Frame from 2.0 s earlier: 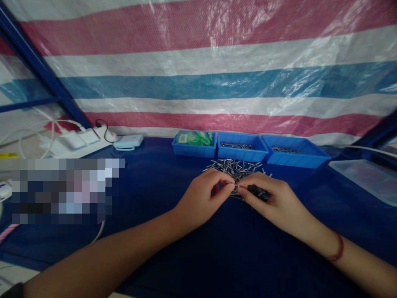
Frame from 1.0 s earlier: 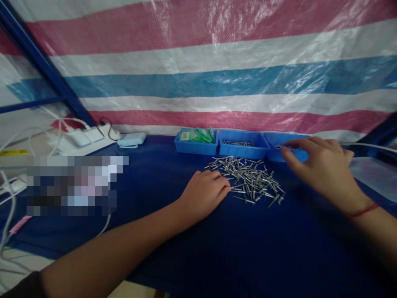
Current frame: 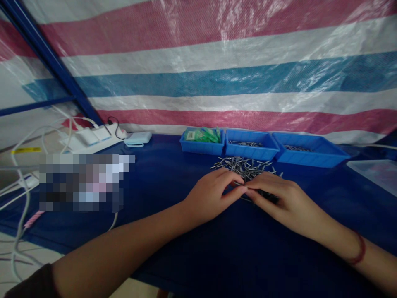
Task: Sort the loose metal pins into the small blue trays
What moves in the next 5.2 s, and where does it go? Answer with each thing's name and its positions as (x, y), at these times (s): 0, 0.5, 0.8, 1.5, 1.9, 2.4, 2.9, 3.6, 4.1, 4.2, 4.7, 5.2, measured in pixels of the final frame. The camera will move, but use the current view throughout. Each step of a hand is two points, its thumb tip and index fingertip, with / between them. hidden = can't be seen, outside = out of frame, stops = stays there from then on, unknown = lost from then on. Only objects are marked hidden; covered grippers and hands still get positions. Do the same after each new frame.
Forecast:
metal pin: (246, 188) (248, 189) (247, 189) (248, 184) (284, 148) hidden hidden hidden hidden hidden hidden hidden
metal pin: hidden hidden hidden hidden hidden hidden (254, 179) (250, 180) (246, 181) (245, 181) (247, 182) hidden
left hand: (245, 190)/(244, 186) (247, 186)/(245, 189) (246, 185)/(245, 189) (242, 183)/(245, 184) (242, 184)/(243, 173) (239, 191)/(240, 192) (236, 188)/(235, 192) (245, 184)/(246, 185) (245, 184)/(246, 184) (243, 184)/(244, 182) (245, 185)/(243, 180) (240, 191)/(244, 186)
right hand: (248, 194)/(243, 195) (249, 195)/(248, 203) (248, 196)/(247, 203) (254, 189)/(248, 190) (290, 155)/(284, 157) (283, 156)/(284, 151) (258, 179)/(253, 183) (255, 182)/(251, 181) (256, 183)/(253, 184) (255, 183)/(253, 184) (251, 183)/(247, 188) (318, 139)/(316, 147)

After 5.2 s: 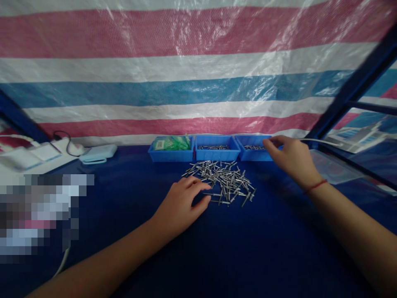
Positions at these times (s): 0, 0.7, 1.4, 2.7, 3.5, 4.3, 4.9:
left hand: (208, 196)/(212, 190) (207, 188)/(209, 192) (209, 189)/(210, 191) (210, 191)/(215, 193) (217, 203)/(216, 206) (205, 186)/(207, 179) (207, 187)/(208, 185)
right hand: (265, 140)/(265, 147) (216, 196)/(213, 200) (213, 196)/(211, 202) (220, 190)/(216, 188) (249, 151)/(246, 150) (218, 191)/(216, 185) (214, 193)/(211, 197)

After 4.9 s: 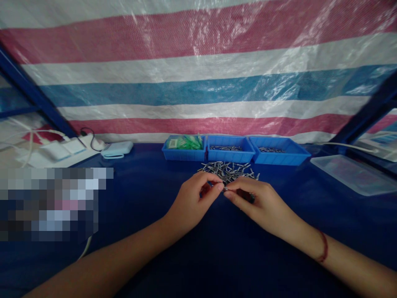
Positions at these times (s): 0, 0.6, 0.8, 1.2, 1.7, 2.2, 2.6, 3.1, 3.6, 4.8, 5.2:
left hand: (220, 187)/(221, 185) (219, 186)/(222, 186) (219, 186)/(221, 187) (221, 191)/(225, 181) (220, 191)/(221, 194) (218, 184)/(218, 186) (222, 188)/(221, 188) (221, 188)/(223, 188) (219, 187)/(221, 186) (224, 200)/(222, 197) (219, 194)/(216, 196)
right hand: (227, 194)/(224, 198) (229, 189)/(226, 190) (235, 189)/(231, 188) (272, 146)/(271, 149) (256, 158)/(254, 156) (230, 191)/(226, 196) (226, 195)/(224, 202) (227, 193)/(223, 196) (231, 188)/(229, 188) (255, 159)/(254, 154) (235, 181)/(231, 174)

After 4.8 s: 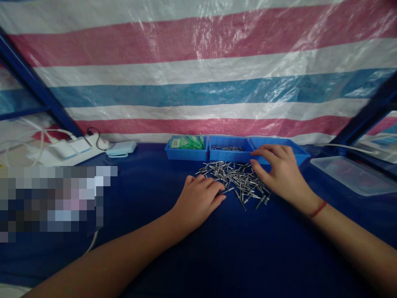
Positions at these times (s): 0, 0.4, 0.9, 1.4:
right hand: (254, 159)/(253, 154) (234, 179)/(231, 173) (230, 190)/(224, 184) (230, 190)/(225, 185)

